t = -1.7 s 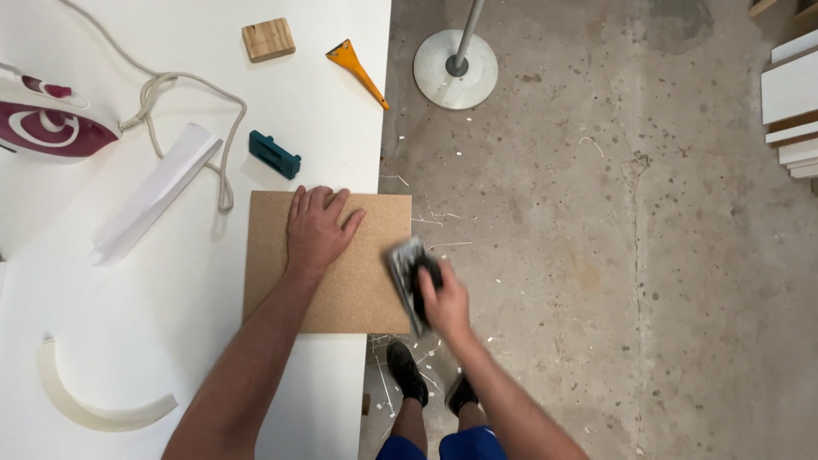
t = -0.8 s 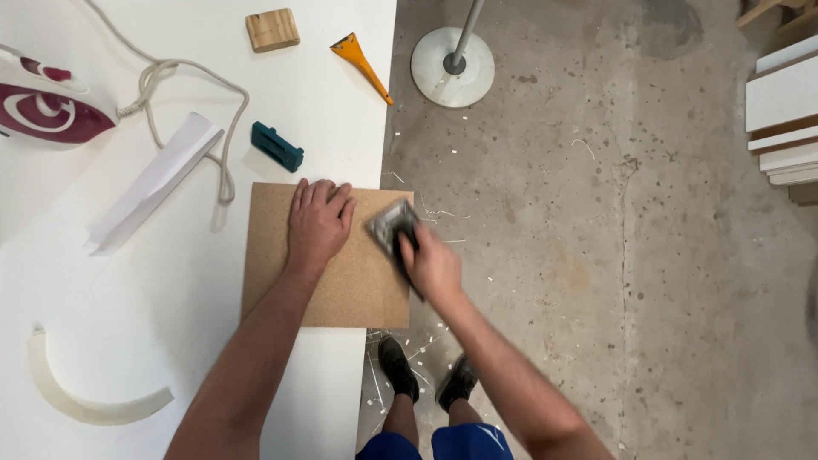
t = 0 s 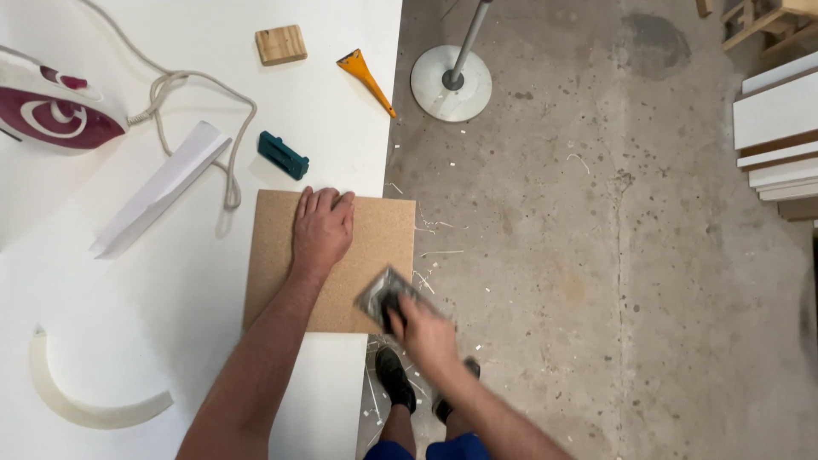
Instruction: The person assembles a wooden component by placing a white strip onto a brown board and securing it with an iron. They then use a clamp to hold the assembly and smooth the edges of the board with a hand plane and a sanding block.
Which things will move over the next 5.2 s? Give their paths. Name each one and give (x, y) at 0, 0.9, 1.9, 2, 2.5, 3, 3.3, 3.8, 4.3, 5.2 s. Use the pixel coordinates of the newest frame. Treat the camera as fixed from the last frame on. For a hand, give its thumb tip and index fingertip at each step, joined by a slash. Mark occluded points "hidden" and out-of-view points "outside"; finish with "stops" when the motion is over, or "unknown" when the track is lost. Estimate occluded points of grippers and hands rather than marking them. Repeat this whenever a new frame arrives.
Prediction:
black and gray hand sanding block: (397, 310) (407, 304) (415, 218) (412, 243) (403, 301) (401, 329) (393, 255) (401, 317) (416, 334) (403, 321)
right hand: (390, 303)/(399, 292) (405, 291)/(415, 285) (420, 212)/(425, 210) (416, 230)/(422, 228) (405, 287)/(414, 284) (388, 315)/(403, 313) (384, 252)/(399, 253) (389, 306)/(405, 306) (419, 313)/(421, 308) (399, 315)/(412, 308)

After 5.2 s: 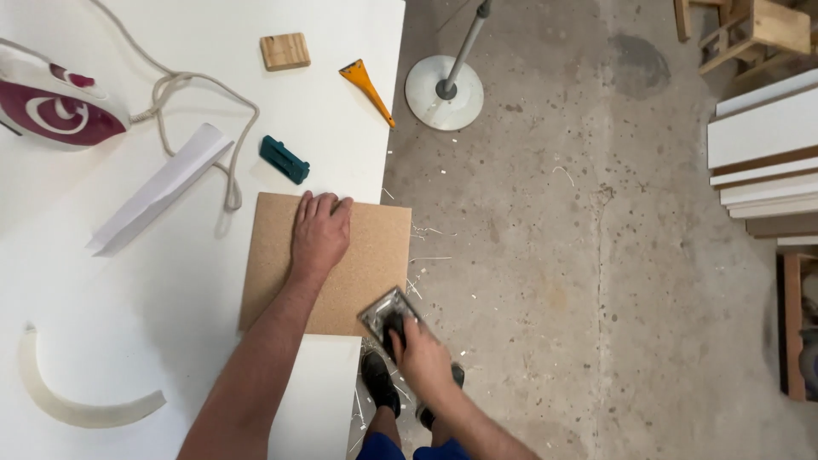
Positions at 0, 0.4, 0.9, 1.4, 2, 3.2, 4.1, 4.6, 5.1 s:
black and gray hand sanding block: (396, 328) (419, 149) (328, 111) (333, 105) stops
brown board with white edge strip: (326, 266) (325, 263) (321, 262) (329, 249) (512, 371) (575, 418) (547, 444) outside (591, 439)
left hand: (347, 212)/(349, 201) (347, 211)/(347, 197) (351, 213)/(333, 198) (392, 283)/(371, 237) (601, 391)/(547, 387) (625, 448)/(594, 452) (591, 459)/outside outside outside
right hand: (393, 322)/(405, 315) (418, 138)/(429, 131) (318, 105)/(322, 90) (397, 159)/(384, 157) (471, 324)/(458, 314) (523, 366)/(494, 336) (552, 363)/(473, 315) (486, 366)/(481, 378) (598, 421)/(588, 438)

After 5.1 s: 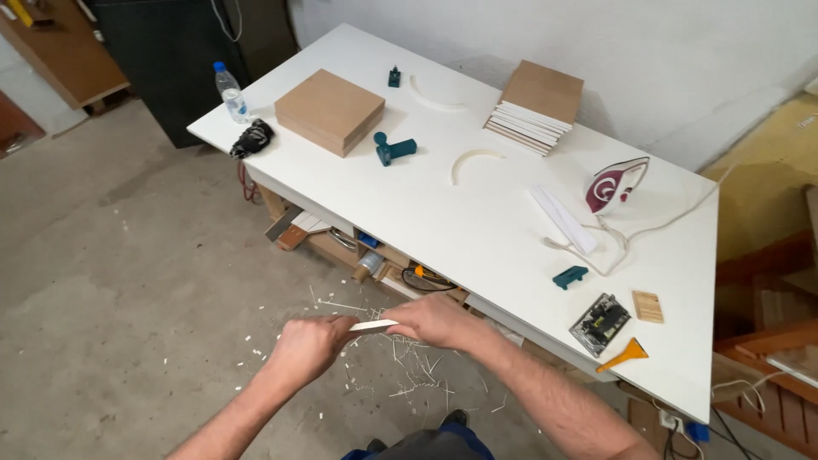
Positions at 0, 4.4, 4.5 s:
brown board with white edge strip: (373, 330) (529, 72) (529, 72)
right hand: (391, 331)/(380, 324) (338, 141)/(352, 137) (330, 148)/(358, 143)

